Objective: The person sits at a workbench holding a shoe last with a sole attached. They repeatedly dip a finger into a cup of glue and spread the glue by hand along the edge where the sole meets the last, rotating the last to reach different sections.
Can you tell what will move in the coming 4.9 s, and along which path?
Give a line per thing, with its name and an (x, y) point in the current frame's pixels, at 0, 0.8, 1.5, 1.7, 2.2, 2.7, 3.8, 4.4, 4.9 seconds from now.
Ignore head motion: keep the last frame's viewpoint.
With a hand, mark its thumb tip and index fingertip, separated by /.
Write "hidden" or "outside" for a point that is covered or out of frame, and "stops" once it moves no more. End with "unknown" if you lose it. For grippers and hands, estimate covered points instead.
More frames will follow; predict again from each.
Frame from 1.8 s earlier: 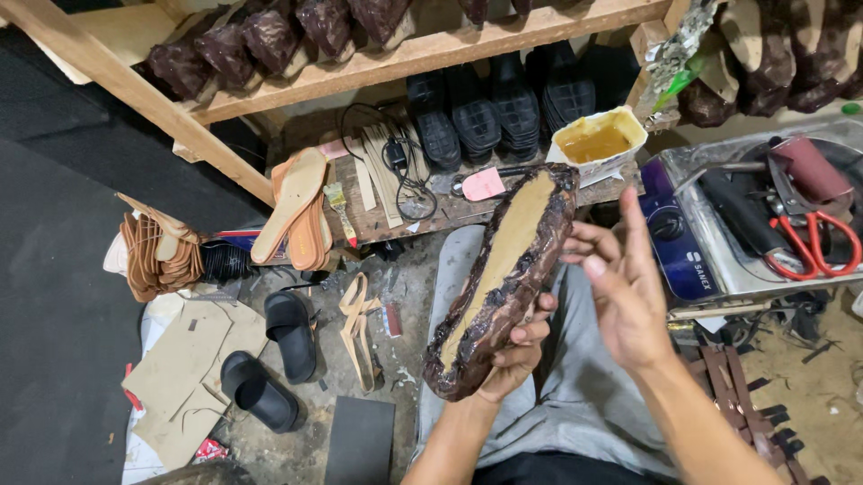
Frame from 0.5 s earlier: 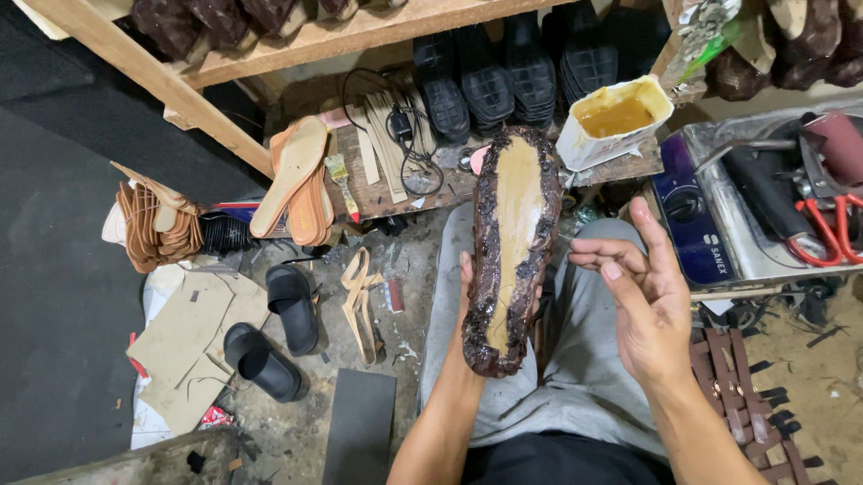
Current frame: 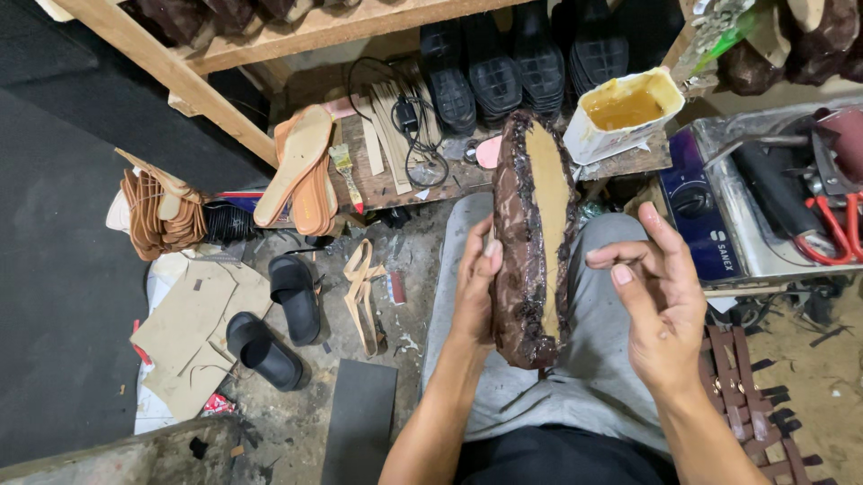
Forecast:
shoe last with brown upper and tan sole: (534, 242) (530, 229) (527, 233) (525, 235) (543, 264) (542, 289) (522, 291) (559, 231) (571, 188)
left hand: (495, 250)/(503, 214) (505, 222)/(503, 200) (503, 225)/(502, 204) (503, 228)/(501, 206) (512, 260)/(524, 227) (512, 291)/(518, 242) (465, 283)/(516, 261) (431, 300)/(502, 250) (537, 270)/(493, 219)
right hand: (617, 270)/(646, 208) (591, 313)/(564, 273) (570, 336)/(548, 301) (576, 337)/(547, 308) (587, 307)/(558, 274) (592, 270)/(568, 232) (661, 230)/(627, 203) (645, 230)/(641, 173) (661, 204)/(733, 162)

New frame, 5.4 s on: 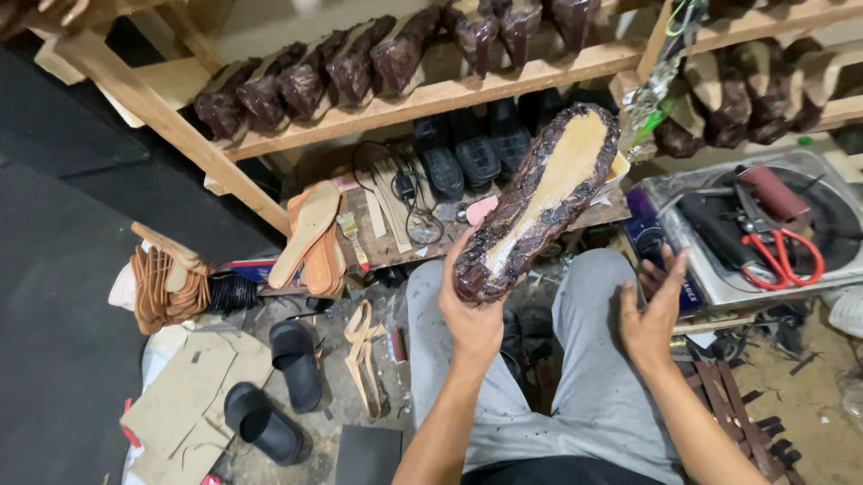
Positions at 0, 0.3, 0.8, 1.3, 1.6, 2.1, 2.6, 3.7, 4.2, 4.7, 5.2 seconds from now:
shoe last with brown upper and tan sole: (537, 202) (548, 199) (558, 173) outside outside outside hidden outside outside outside hidden
left hand: (522, 275)/(475, 230) (537, 266)/(488, 223) (538, 246)/(490, 200) outside outside outside outside (428, 342)/(408, 319) (409, 369)/(389, 349) (487, 320)/(476, 293) (584, 371)/(594, 318)
right hand: (630, 283)/(689, 248) (639, 287)/(706, 249) (612, 285)/(666, 244) (591, 286)/(635, 244) (601, 286)/(649, 246) (626, 291)/(679, 250) (636, 291)/(688, 249) outside unknown

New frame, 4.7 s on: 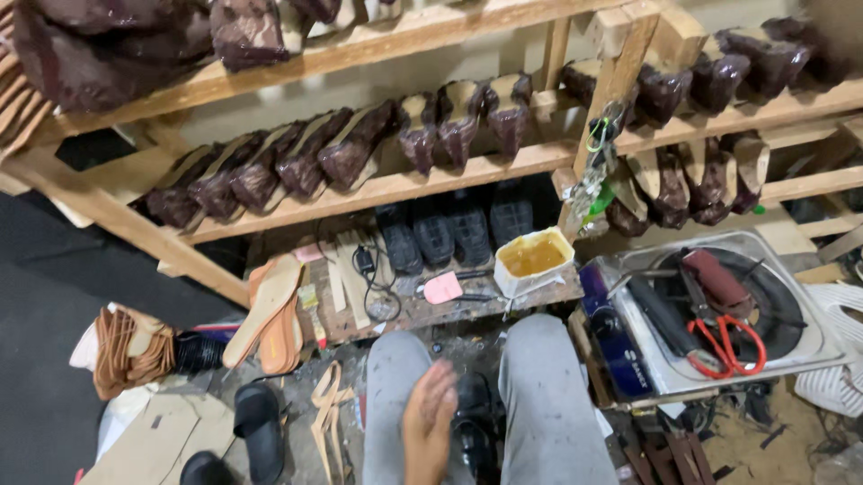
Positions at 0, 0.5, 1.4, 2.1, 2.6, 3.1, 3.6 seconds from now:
shoe last with brown upper and tan sole: hidden (552, 462) (455, 400) (442, 418) (460, 391) (460, 397) (473, 402)
left hand: (446, 397)/(436, 368) (519, 483)/(539, 412) (412, 380)/(480, 371) (400, 404)/(453, 379) (425, 399)/(452, 356) (431, 409)/(443, 356) (439, 401)/(456, 363)
right hand: (808, 129)/(841, 44) (630, 379)/(614, 308) (563, 321)/(590, 269) (574, 249)/(558, 247) (531, 445)/(503, 379) (509, 464)/(486, 399) outside/(487, 421)

